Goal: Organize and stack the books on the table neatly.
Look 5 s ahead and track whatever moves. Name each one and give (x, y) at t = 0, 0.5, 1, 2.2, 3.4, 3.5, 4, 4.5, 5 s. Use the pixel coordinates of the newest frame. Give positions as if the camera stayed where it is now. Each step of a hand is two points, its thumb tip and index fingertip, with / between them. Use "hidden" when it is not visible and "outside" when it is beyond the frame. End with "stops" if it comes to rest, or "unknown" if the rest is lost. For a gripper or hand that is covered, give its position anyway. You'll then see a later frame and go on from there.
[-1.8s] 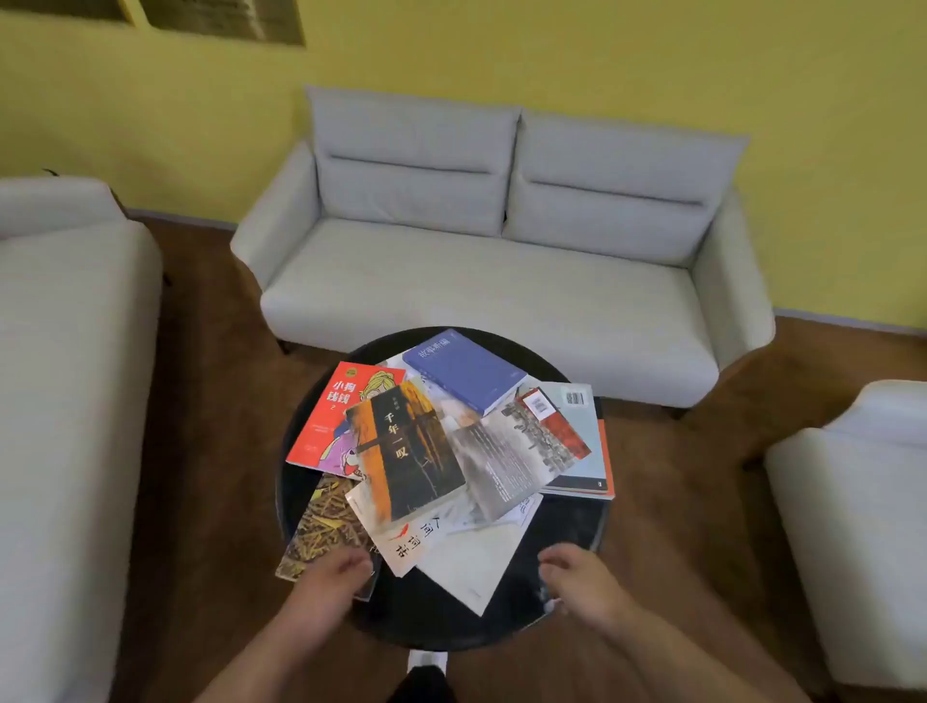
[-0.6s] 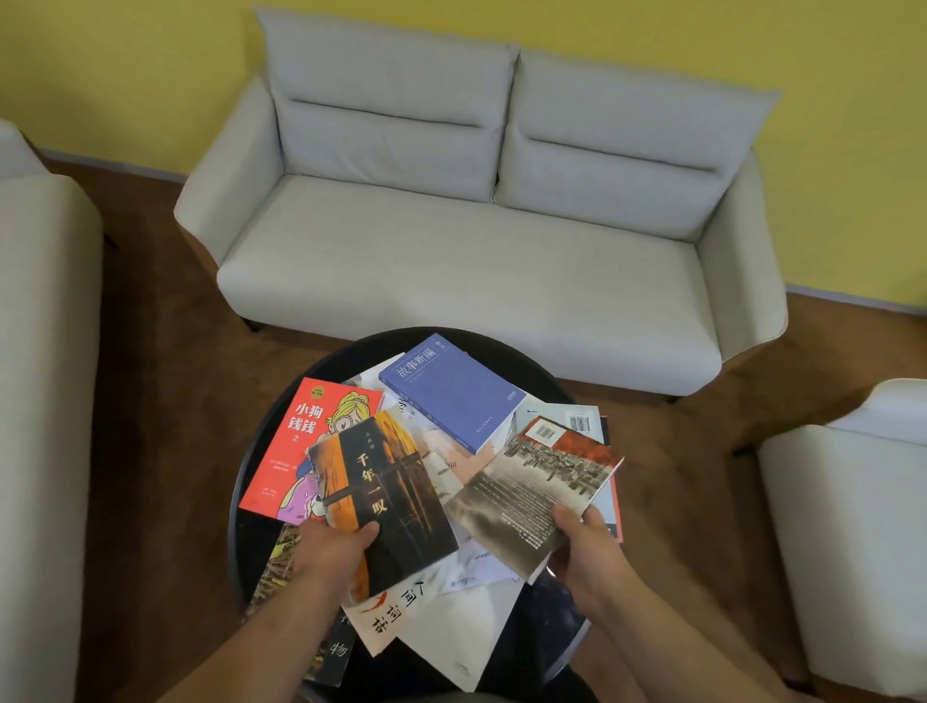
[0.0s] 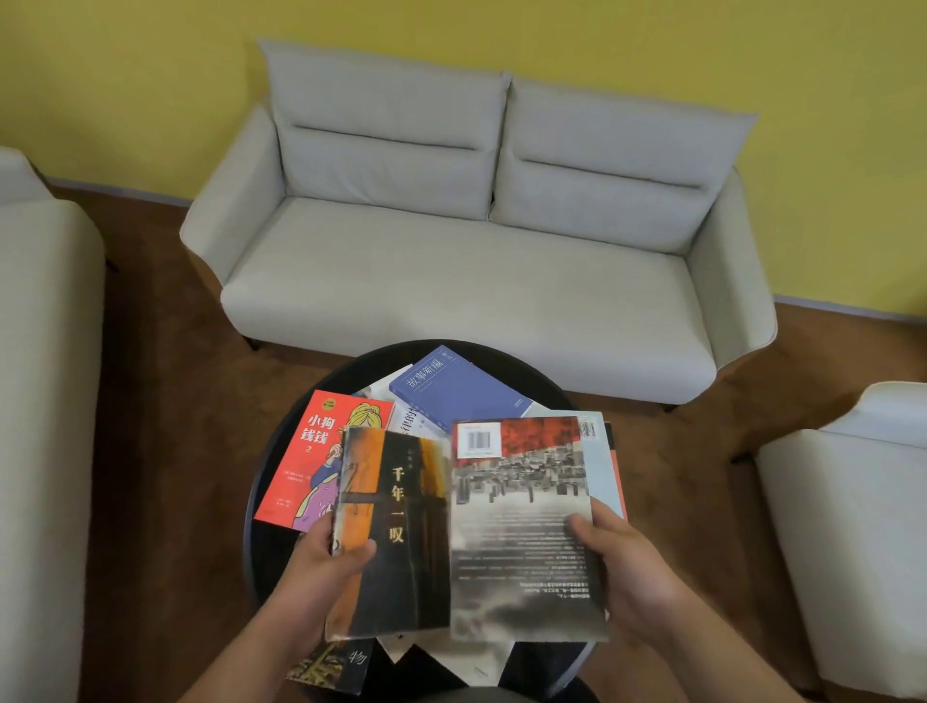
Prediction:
gray and red book with city photo: (524, 528) (482, 520) (452, 541) (606, 687) (570, 658) (574, 661) (575, 662) (573, 663) (561, 669)
white book with red koi fish: (398, 645) (398, 645) (398, 645) (398, 645) (445, 570) (448, 573) (444, 585) (448, 596) (405, 600)
left hand: (375, 544)/(372, 517) (400, 513)/(419, 503) (422, 508)/(416, 487) (421, 621)/(418, 550) (419, 585)/(373, 547) (424, 586)/(375, 555) (413, 585)/(378, 580) (408, 592)/(383, 597) (358, 620)/(358, 613)
right hand: (571, 522)/(547, 505) (512, 507)/(499, 488) (485, 514)/(480, 476) (620, 683)/(631, 656) (578, 656)/(583, 650) (573, 649)/(579, 648) (594, 618)/(584, 632) (575, 647)/(586, 636) (576, 672)/(570, 651)

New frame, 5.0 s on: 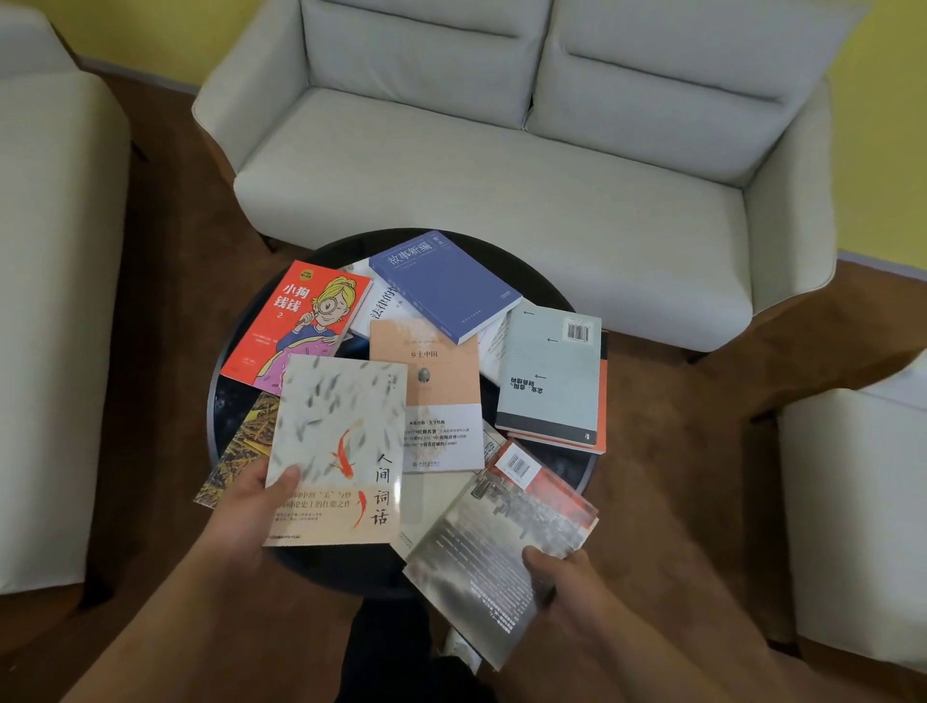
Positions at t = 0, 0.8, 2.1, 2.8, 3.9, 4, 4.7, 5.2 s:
gray and red book with city photo: (501, 549) (496, 596) (496, 596) hidden hidden hidden hidden hidden
white book with red koi fish: (340, 451) (317, 466) (400, 514) (432, 515) hidden hidden hidden hidden
peach and white book: (433, 394) (433, 394) (473, 527) (535, 563) (530, 561) (529, 559) (440, 497) (411, 483)
cream book with large black title: (430, 502) (430, 502) (430, 502) (430, 502) (422, 472) (423, 470) (312, 461) (308, 469)
left hand: (300, 470)/(303, 466) (282, 485)/(283, 479) (402, 555)/(408, 487) (459, 581)/(479, 505) (403, 459)/(384, 445) (406, 454)/(391, 441) (276, 447)/(269, 433) (276, 462)/(276, 443)
right hand: (522, 561)/(522, 543) (468, 442)/(473, 420) (453, 510)/(477, 504) (554, 519)/(552, 500) (543, 552)/(534, 544) (541, 551)/(533, 542) (455, 478)/(463, 481) (451, 502)/(445, 464)

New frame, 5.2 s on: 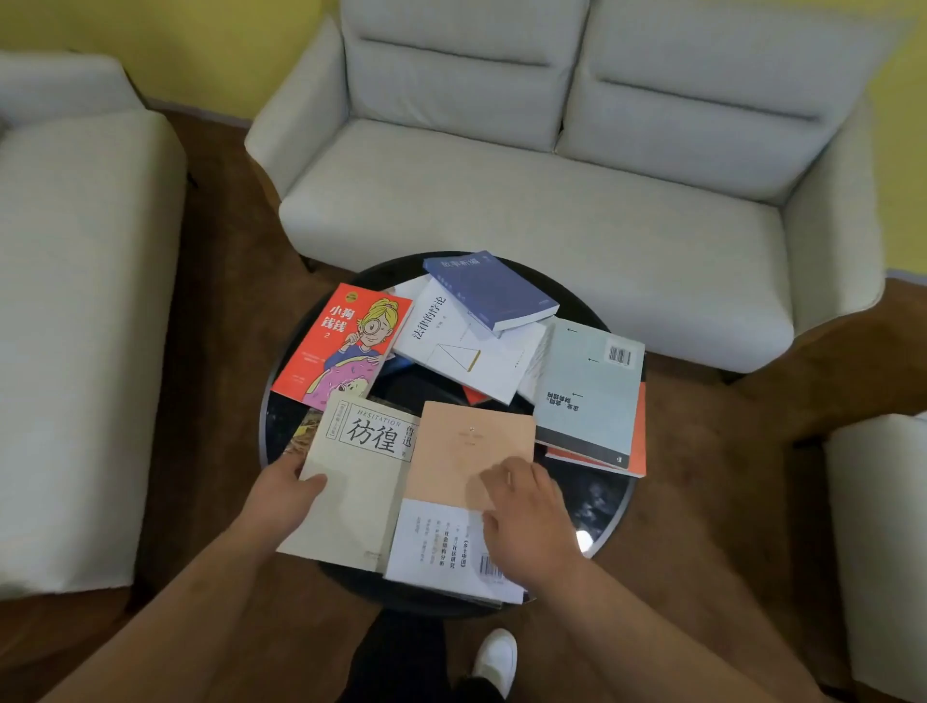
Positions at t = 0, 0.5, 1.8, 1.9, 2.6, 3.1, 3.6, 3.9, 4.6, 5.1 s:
peach and white book: (461, 500) (449, 469) (449, 469) (449, 469) (449, 469) (449, 469) (449, 469) (449, 469) (449, 469) hidden
cream book with large black title: (352, 483) (339, 467) (356, 412) (369, 443) (460, 507) (431, 457) (431, 457) hidden hidden hidden
plain blue-purple book: (490, 291) (490, 291) (528, 297) (541, 330) (580, 460) (519, 481) (488, 505) (468, 505) stops
left hand: (323, 475)/(323, 457) (311, 453)/(314, 443) (308, 404)/(323, 391) (319, 435)/(337, 419) (441, 523)/(409, 506) (470, 490)/(488, 506) (445, 483)/(431, 464) (445, 481)/(455, 454) (394, 538)/(432, 572) (400, 538)/(442, 543)
right hand: (491, 519)/(484, 482) (476, 375)/(484, 354) (571, 342)/(554, 313) (585, 382)/(569, 355) (620, 515)/(619, 490) (559, 537)/(549, 511) (529, 504)/(535, 491) (505, 502)/(509, 473) (455, 436)/(479, 396) (454, 431)/(470, 405)

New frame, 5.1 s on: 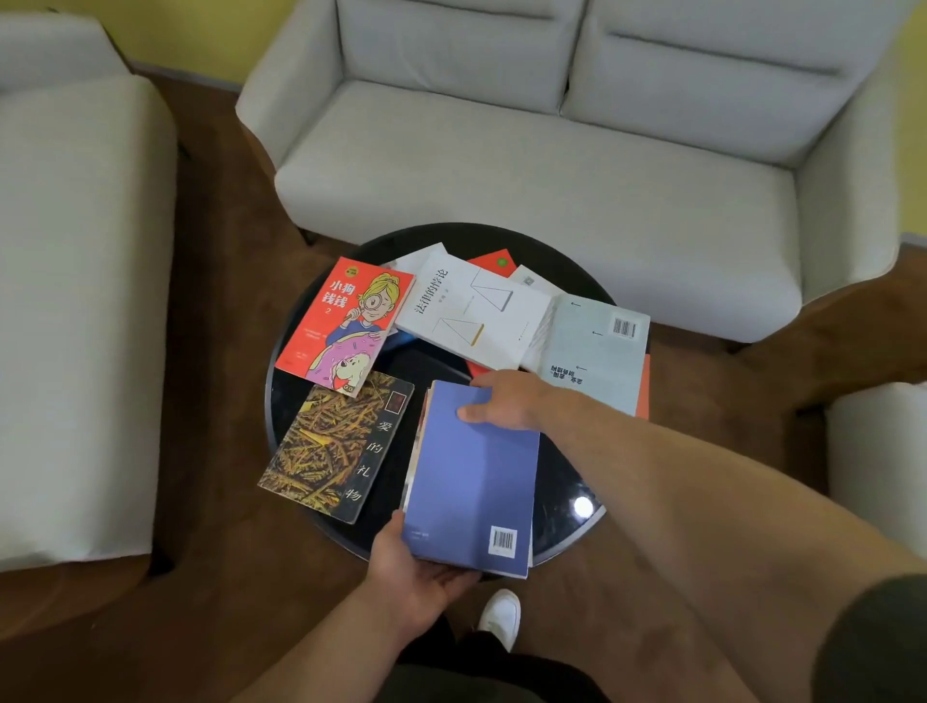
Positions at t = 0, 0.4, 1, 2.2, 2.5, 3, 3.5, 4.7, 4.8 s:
plain blue-purple book: (474, 478) (469, 476) (464, 469) (488, 499) (488, 499) (488, 499) (488, 499) hidden hidden
dark book with golden straw pattern: (338, 445) (338, 445) (338, 445) (331, 450) (314, 430) (408, 462) (453, 481) hidden hidden
red book with cartoon girl and dog: (345, 326) (345, 326) (345, 326) (346, 327) (382, 316) (555, 380) (565, 438) (463, 472) (461, 473)
left hand: (406, 511)/(447, 515) (435, 462)/(426, 472) (439, 471)/(437, 477) (310, 453)/(311, 451) (286, 453)/(289, 445) (375, 492)/(379, 479) (428, 506)/(412, 500) (426, 434)/(423, 420) (415, 427)/(440, 451)
right hand: (458, 408)/(473, 381) (524, 469)/(534, 470) (496, 477)/(503, 461) (348, 353)/(349, 337) (411, 343)/(400, 321) (601, 421)/(594, 386) (615, 485)/(604, 443) (507, 447)/(521, 427) (528, 441)/(520, 450)

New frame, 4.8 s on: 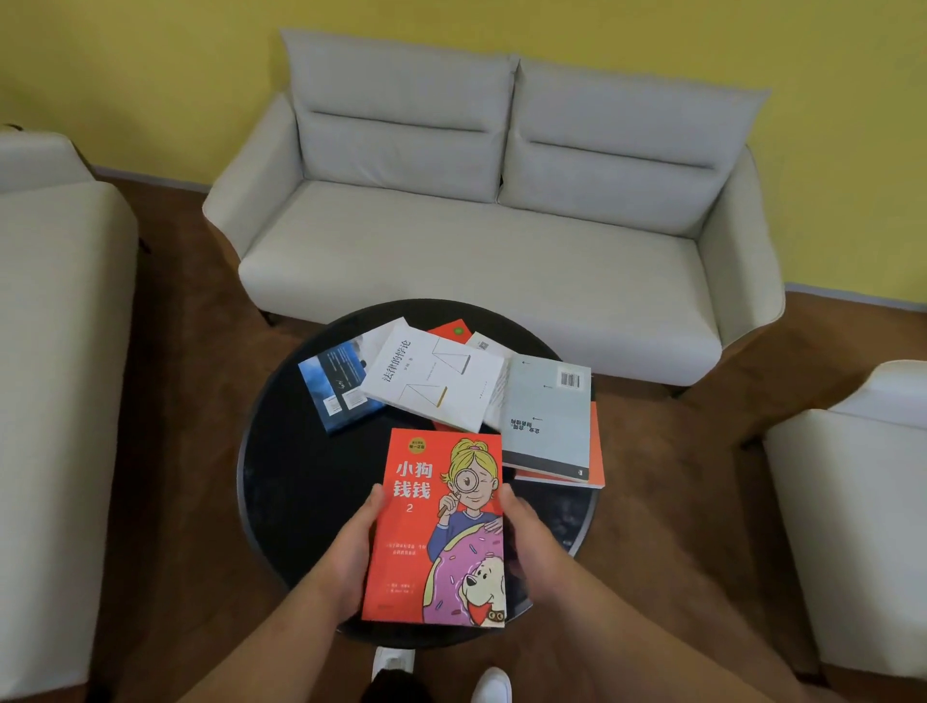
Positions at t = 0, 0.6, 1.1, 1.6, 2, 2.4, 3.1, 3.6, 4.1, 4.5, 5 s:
red book with cartoon girl and dog: (437, 528) (433, 524) (402, 507) (417, 497) (417, 497) (417, 497) (417, 497) (417, 497) hidden hidden hidden
blue and white book with barcodes: (345, 378) (345, 378) (345, 378) (345, 378) (352, 381) (341, 371) (324, 381) (384, 497) (366, 499) (344, 508) hidden
white book with balance scales: (433, 375) (433, 375) (433, 375) (433, 375) (427, 372) (430, 366) (491, 345) (550, 444) (483, 490) (439, 506) (405, 496)
left hand: (391, 484)/(416, 507) (379, 483)/(417, 517) (352, 458)/(381, 491) (338, 370)/(334, 363) (346, 382)/(327, 364) (336, 371)/(336, 368) (292, 406)/(300, 398) (358, 518)/(354, 515) (366, 534)/(356, 504) (345, 454)/(362, 441) (360, 436)/(373, 427)
right hand: (496, 487)/(490, 499) (494, 486)/(448, 504) (458, 467)/(422, 489) (452, 367)/(466, 344) (450, 381)/(472, 349) (450, 379)/(462, 347) (523, 367)/(541, 348) (564, 461)/(570, 438) (507, 494)/(494, 484) (464, 482)/(455, 486) (442, 469)/(437, 443)

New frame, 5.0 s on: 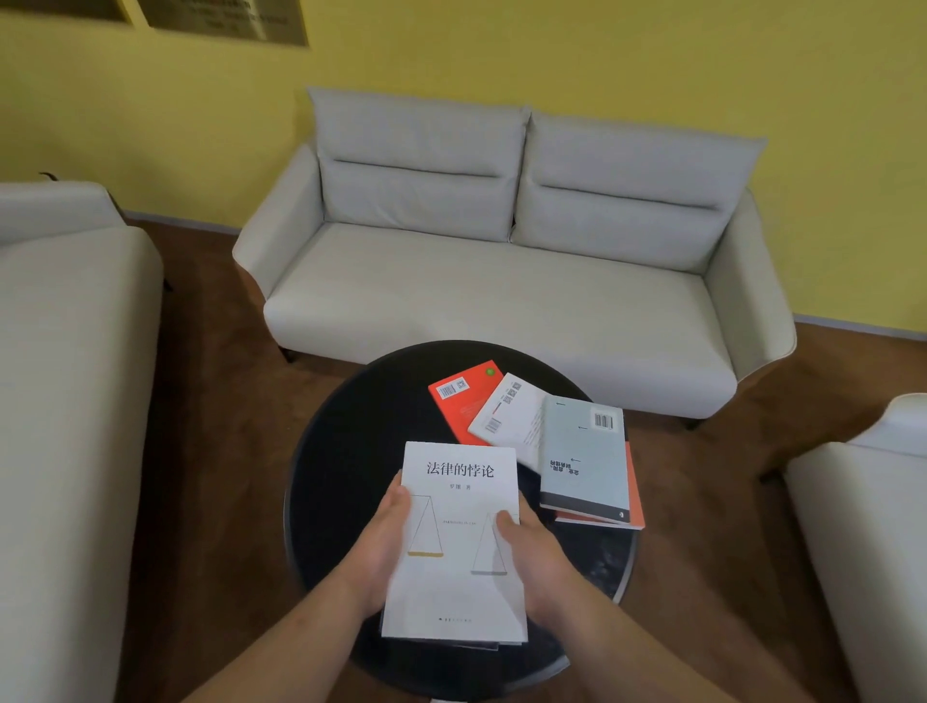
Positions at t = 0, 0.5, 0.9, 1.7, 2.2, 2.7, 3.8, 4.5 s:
white book with balance scales: (456, 542) (448, 544) (446, 548) (449, 544) (450, 549) (436, 546) stops
white book with QR codes: (511, 417) (511, 417) (511, 417) (511, 417) (511, 417) (511, 417) (531, 401) (455, 403)
left hand: (419, 484)/(428, 474) (442, 445)/(427, 400) (492, 463)/(473, 468) (422, 522)/(431, 538) (422, 524)/(420, 524) (502, 410)/(496, 401) (528, 387)/(520, 390) (426, 414)/(426, 394)
right hand: (496, 515)/(488, 489) (443, 619)/(480, 510) (462, 632)/(469, 526) (484, 545)/(483, 544) (499, 550)/(492, 560) (593, 495)/(589, 491) (615, 470)/(604, 471) (611, 455)/(596, 457)

